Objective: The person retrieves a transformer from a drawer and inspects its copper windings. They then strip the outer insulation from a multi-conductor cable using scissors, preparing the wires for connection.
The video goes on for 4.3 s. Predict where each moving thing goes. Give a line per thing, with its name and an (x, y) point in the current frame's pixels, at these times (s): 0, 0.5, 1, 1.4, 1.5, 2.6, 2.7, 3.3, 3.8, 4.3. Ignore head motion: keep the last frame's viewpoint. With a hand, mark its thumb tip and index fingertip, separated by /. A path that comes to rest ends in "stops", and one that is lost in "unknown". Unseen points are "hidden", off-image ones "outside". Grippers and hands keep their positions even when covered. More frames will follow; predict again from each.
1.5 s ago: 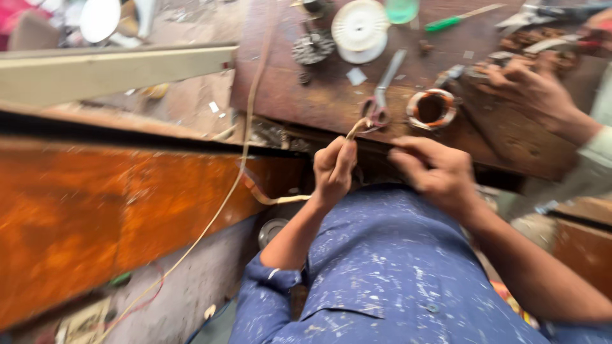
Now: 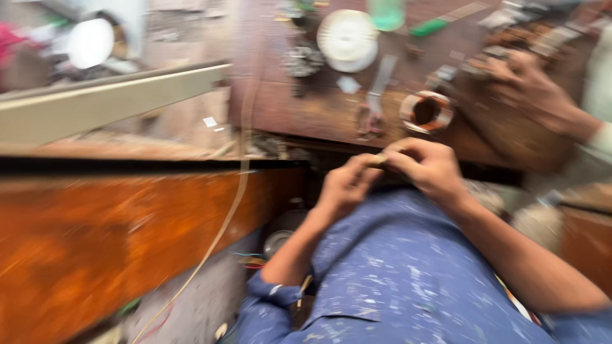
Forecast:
cream multi-conductor cable: (377, 161) (393, 153) (400, 140) (341, 156) (341, 143) (310, 109) (312, 107) (310, 113) (309, 114) (329, 122)
left hand: (375, 174)/(377, 160) (388, 157)/(397, 159) (392, 154)/(398, 149) (336, 121)/(345, 133) (314, 106)/(329, 113) (323, 82)/(321, 115) (326, 82)/(322, 114) (325, 93)/(318, 125) (330, 94)/(322, 126) (352, 99)/(345, 136)
right hand: (393, 157)/(389, 155) (401, 150)/(395, 143) (412, 135)/(410, 132) (371, 149)/(363, 133) (353, 171)/(344, 139) (366, 142)/(364, 135) (363, 145)/(362, 138) (362, 145)/(361, 144) (359, 146)/(362, 141) (387, 150)/(386, 149)

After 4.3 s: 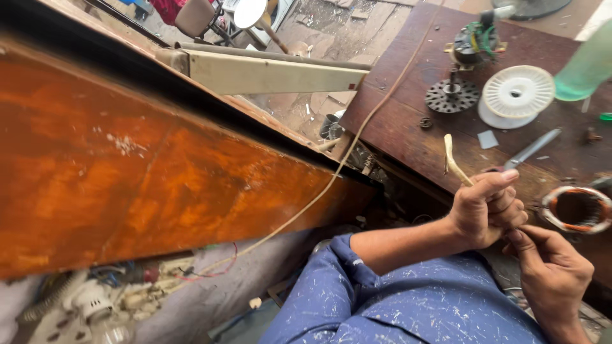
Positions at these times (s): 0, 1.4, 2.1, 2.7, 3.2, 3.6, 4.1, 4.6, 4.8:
cream multi-conductor cable: (464, 179) (490, 235) (495, 244) (497, 249) (510, 250) (417, 243) (422, 236) (482, 232) (459, 218)
left hand: (509, 170)/(479, 201) (483, 201)/(501, 203) (493, 209)/(509, 238) (490, 215)/(495, 242) (494, 223)/(508, 235) (507, 259)/(505, 252) (493, 259)/(499, 255) (502, 251)/(500, 244) (511, 267)/(512, 260)
right hand: (516, 235)/(515, 232) (503, 254)/(491, 242) (499, 261)/(498, 260) (492, 264)/(495, 261) (493, 268)/(491, 262) (508, 259)/(506, 244) (512, 257)/(507, 255) (524, 247)/(518, 248) (523, 235)/(514, 237)

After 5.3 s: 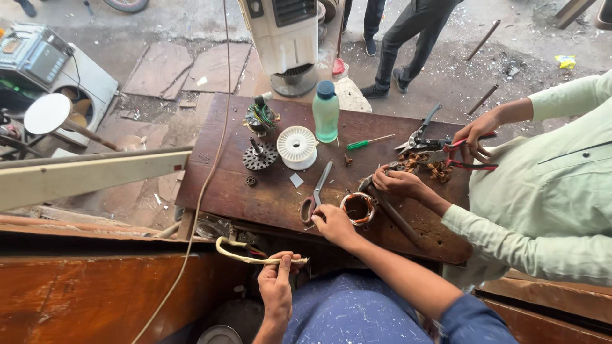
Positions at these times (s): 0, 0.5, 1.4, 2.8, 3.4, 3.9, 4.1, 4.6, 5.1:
cream multi-conductor cable: (244, 259) (242, 270) (246, 221) (291, 226) (258, 212) (252, 219) (255, 219) (253, 215) (245, 205)
pink-handled scissors: (317, 192) (320, 192) (274, 250) (333, 215) (322, 246) (322, 247) (322, 246) (334, 271) (333, 271)
left hand: (287, 256)/(293, 251) (277, 265)/(280, 259) (256, 222)/(263, 220) (313, 238)/(317, 234) (298, 231)/(301, 230) (297, 236)/(301, 235) (292, 236)/(299, 231) (270, 222)/(277, 220) (271, 221)/(276, 217)
right hand: (312, 216)/(314, 212) (299, 210)/(320, 187) (289, 255)/(280, 244) (319, 245)/(325, 213) (321, 291)/(324, 240) (321, 295)/(326, 240) (319, 290)/(325, 237) (354, 312)/(322, 277) (361, 303)/(327, 282)

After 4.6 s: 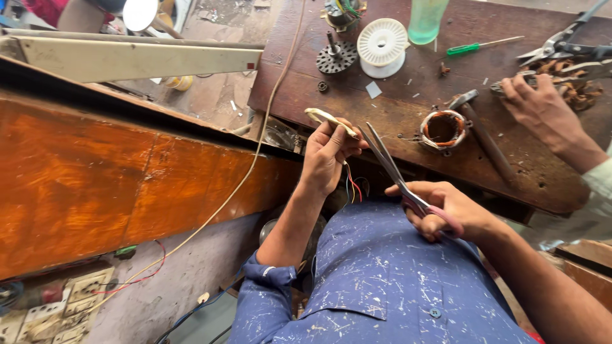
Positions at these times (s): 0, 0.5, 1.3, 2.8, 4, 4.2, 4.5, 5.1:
cream multi-conductor cable: (323, 117) (316, 103) (336, 95) (327, 66) (346, 60) (343, 56) (330, 98) (350, 68)
pink-handled scissors: (404, 189) (403, 190) (392, 182) (398, 191) (427, 201) (445, 181) (413, 199) (409, 196)
left hand: (340, 127)/(349, 126) (341, 125)/(348, 121) (345, 123)/(357, 127) (354, 125)/(362, 124) (347, 147)/(350, 144) (355, 148)/(359, 146) (348, 132)/(357, 130) (357, 140)/(367, 139)
right hand: (418, 234)/(388, 194) (429, 227)/(392, 200) (407, 219)/(383, 192) (416, 238)/(385, 201) (445, 244)/(414, 211) (459, 241)/(422, 194) (438, 250)/(401, 217) (430, 242)/(396, 211)

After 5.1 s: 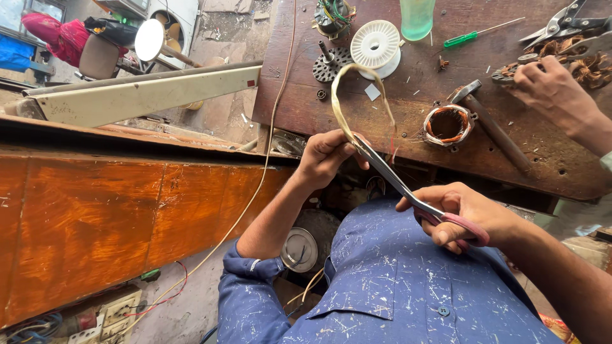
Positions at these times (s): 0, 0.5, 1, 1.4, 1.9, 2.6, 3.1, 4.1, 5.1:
cream multi-conductor cable: (339, 78) (328, 86) (330, 86) (337, 88) (326, 85) (395, 123) (400, 134) (395, 134) (396, 176)
pink-handled scissors: (411, 198) (397, 188) (396, 186) (401, 184) (403, 190) (433, 137) (410, 129) (391, 150) (439, 124)
left hand: (355, 148)/(365, 145) (353, 138)/(365, 128) (354, 136)/(355, 134) (367, 137)/(372, 130) (356, 133)/(365, 127) (389, 155)/(401, 155) (394, 166)/(392, 160) (394, 154)/(402, 157) (404, 169)/(409, 161)
right hand: (435, 244)/(402, 213) (403, 230)/(386, 191) (415, 228)/(387, 197) (416, 229)/(387, 192) (420, 233)/(391, 200) (408, 169)/(414, 122) (393, 157)/(396, 122) (402, 173)/(394, 138) (425, 157)/(420, 129)

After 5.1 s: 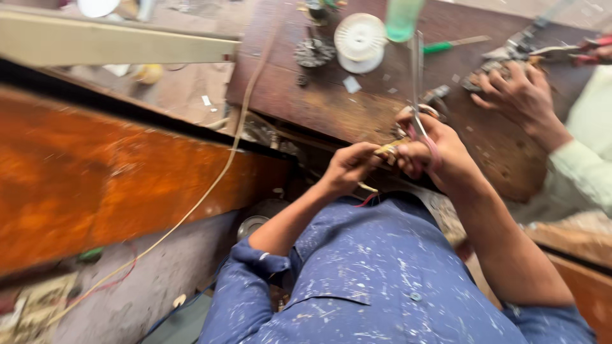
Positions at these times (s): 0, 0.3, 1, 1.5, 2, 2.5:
cream multi-conductor cable: (371, 167) (347, 175) (340, 177) (286, 201) (282, 209) (294, 218)
pink-handled scissors: (418, 119) (440, 126) (390, 143) (324, 151) (305, 152) (296, 159)
left hand: (378, 162)/(383, 155) (359, 141)/(366, 143) (363, 143)/(371, 141) (301, 150)/(306, 159) (268, 160)/(278, 164) (272, 165)/(274, 180)
right hand: (403, 150)/(399, 124) (402, 156)/(424, 117) (373, 171)/(399, 126) (329, 178)/(327, 144) (313, 176)/(308, 147) (297, 180)/(290, 142)

